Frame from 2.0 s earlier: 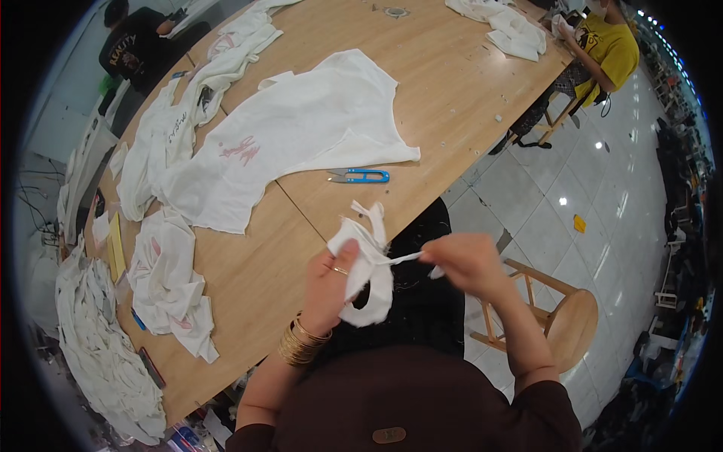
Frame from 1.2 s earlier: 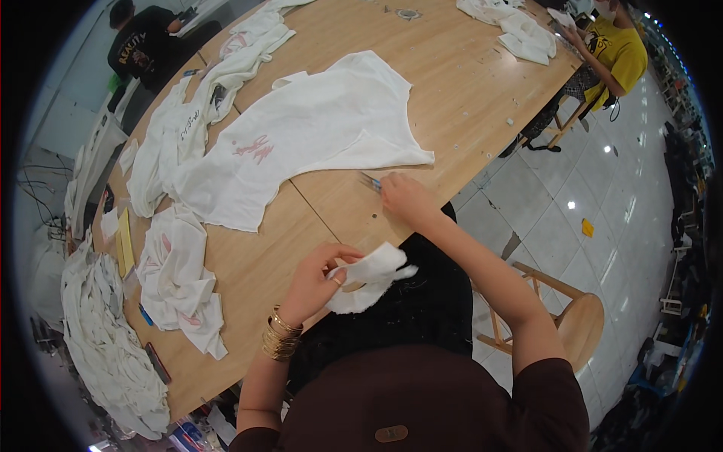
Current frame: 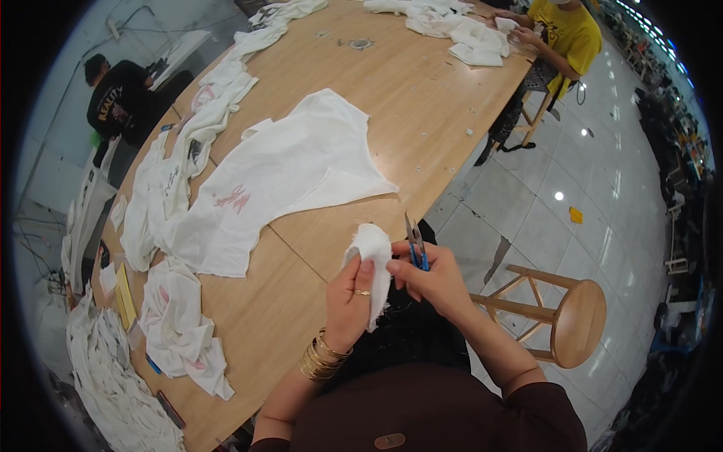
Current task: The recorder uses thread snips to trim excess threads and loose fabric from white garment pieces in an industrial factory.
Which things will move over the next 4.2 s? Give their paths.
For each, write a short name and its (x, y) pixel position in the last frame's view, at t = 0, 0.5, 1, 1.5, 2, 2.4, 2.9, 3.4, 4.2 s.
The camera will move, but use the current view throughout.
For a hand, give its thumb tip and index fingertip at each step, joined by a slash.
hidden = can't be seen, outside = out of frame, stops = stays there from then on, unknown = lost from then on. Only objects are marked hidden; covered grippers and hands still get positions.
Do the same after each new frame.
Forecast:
white fabric band: (373, 262) (410, 253) (470, 253) (490, 248) (489, 244) (493, 246) (481, 246) stops
blue thread snips: (417, 247) (526, 216) (518, 230) (532, 236) (528, 234) (529, 236) (525, 237) (512, 238) (517, 236)
left hand: (367, 261)/(378, 267) (400, 245)/(404, 253) (465, 242)/(461, 248) (489, 237)/(492, 246) (487, 238)/(489, 244) (490, 236)/(493, 240) (476, 242)/(496, 232) (474, 243)/(468, 248) (471, 246)/(484, 243)
right hand: (390, 255)/(390, 268) (498, 223)/(488, 234) (486, 239)/(486, 253) (504, 242)/(499, 246) (498, 243)/(495, 246) (497, 249)/(500, 253) (502, 246)/(513, 242) (493, 251)/(505, 250) (496, 249)/(503, 255)

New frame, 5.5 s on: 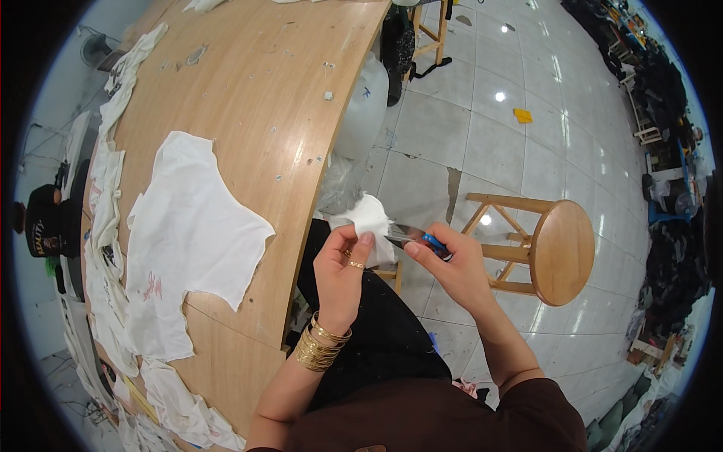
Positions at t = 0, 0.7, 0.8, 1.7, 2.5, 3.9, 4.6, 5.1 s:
white fabric band: (368, 224) (365, 227) (366, 228) (377, 221) (357, 225) (345, 235) stops
blue thread snips: (421, 240) (398, 282) (399, 282) (405, 271) (403, 276) (397, 277) (398, 278) (411, 271)
left hand: (366, 235)/(368, 230) (367, 241)/(353, 250) (366, 244)/(357, 251) (363, 232)/(391, 219) (351, 223)/(360, 198) (362, 240)/(348, 205) (356, 234)/(342, 203) (348, 238)/(348, 208)
right hand: (409, 248)/(423, 245) (392, 271)/(392, 278) (392, 271)/(393, 278) (402, 260)/(390, 260) (398, 266)/(397, 274) (390, 262)/(390, 272) (395, 260)/(387, 274) (405, 256)/(400, 263)

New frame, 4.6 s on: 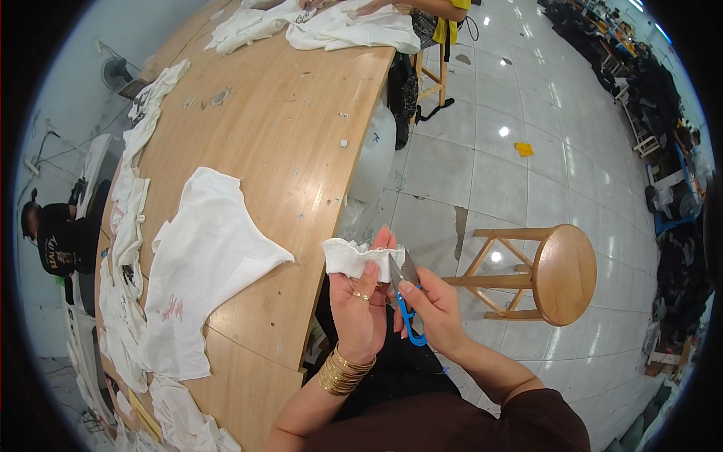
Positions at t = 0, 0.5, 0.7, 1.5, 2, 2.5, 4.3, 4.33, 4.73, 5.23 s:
left hand: (371, 260)/(359, 236) (364, 263)/(363, 240) (365, 262)/(364, 235) (367, 262)/(363, 234) (368, 263)/(366, 235) (371, 263)/(367, 234) (362, 256)/(382, 250) stops
right hand: (404, 282)/(397, 295) (412, 278)/(408, 286) (398, 290)/(395, 299) (396, 289)/(396, 298) (397, 288)/(403, 299) (397, 287)/(403, 300) (386, 289)/(396, 300) stops

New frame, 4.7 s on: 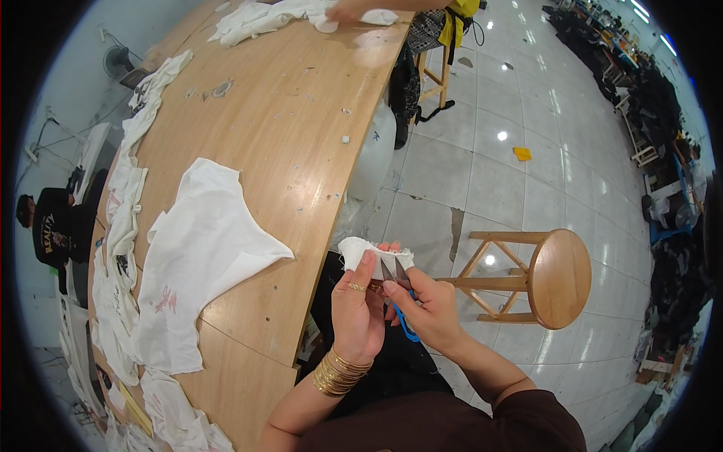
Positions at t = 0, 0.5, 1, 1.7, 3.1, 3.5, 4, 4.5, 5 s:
left hand: (365, 254)/(386, 247) (364, 254)/(387, 248) (367, 253)/(391, 248) (365, 256)/(387, 254) (369, 270)/(391, 273) (371, 269)/(392, 275) (375, 266)/(393, 283) stops
right hand: (387, 287)/(395, 296) (390, 284)/(393, 290) (394, 281)/(392, 287) (401, 279)/(398, 280) (391, 289)/(391, 286) (393, 289)/(391, 281) (395, 287)/(390, 278) (395, 286)/(390, 277) (401, 284)/(393, 286)

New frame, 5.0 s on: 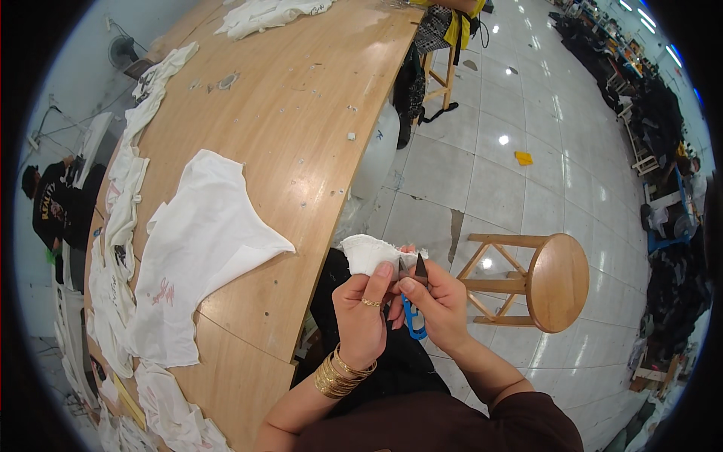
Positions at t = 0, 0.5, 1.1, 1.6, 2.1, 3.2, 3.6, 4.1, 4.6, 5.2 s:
blue thread snips: (413, 297) (431, 296) (443, 271) (431, 289) (410, 297) (406, 296) (409, 295) (410, 290) (416, 298) (451, 268)
left hand: (382, 264)/(397, 284) (378, 260)/(393, 271) (378, 268)/(388, 276) (371, 262)/(374, 241) (371, 266)/(373, 245) (374, 264)/(376, 244) (376, 266)/(373, 245) (383, 269)/(380, 249) (385, 270)/(381, 250) (364, 261)/(364, 238)
right hand: (406, 282)/(396, 283) (423, 277)/(412, 271) (420, 256)/(425, 254) (419, 274)/(415, 275) (393, 289)/(395, 289) (395, 285)/(395, 277) (398, 285)/(398, 289) (401, 269)/(391, 281) (408, 262)/(399, 281) (448, 237)/(439, 255)

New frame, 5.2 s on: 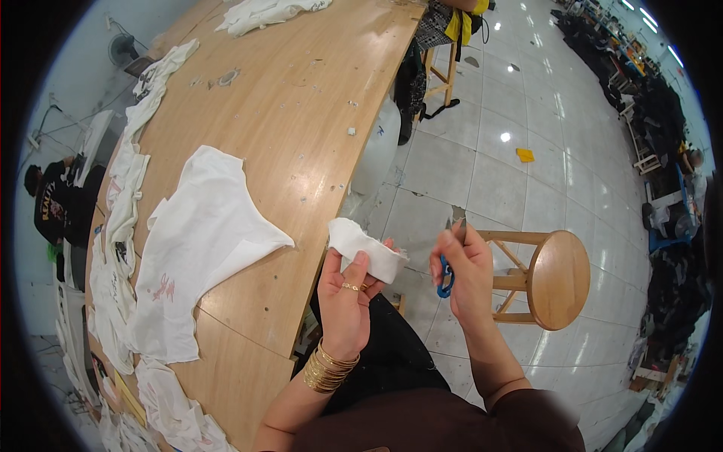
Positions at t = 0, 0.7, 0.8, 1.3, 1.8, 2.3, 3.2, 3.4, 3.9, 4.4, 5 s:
blue thread snips: (450, 262) (409, 298) (409, 299) (411, 299) (409, 295) (408, 295) (437, 269) (436, 280) (411, 296) stops
left hand: (363, 255)/(363, 233) (362, 252)/(366, 233) (366, 255)/(370, 234) (367, 252)/(344, 216) (376, 256)/(351, 221) (375, 258)/(356, 223) (376, 265)/(375, 240) (374, 266)/(370, 239) (380, 273)/(377, 238) stops
right hand: (447, 231)/(438, 250) (390, 288)/(390, 292) (389, 287)/(391, 295) (390, 282)/(392, 293) (387, 278)/(389, 289) (387, 277)/(384, 284) (426, 245)/(419, 249) (416, 259)/(416, 260) (396, 279)/(399, 289) unknown

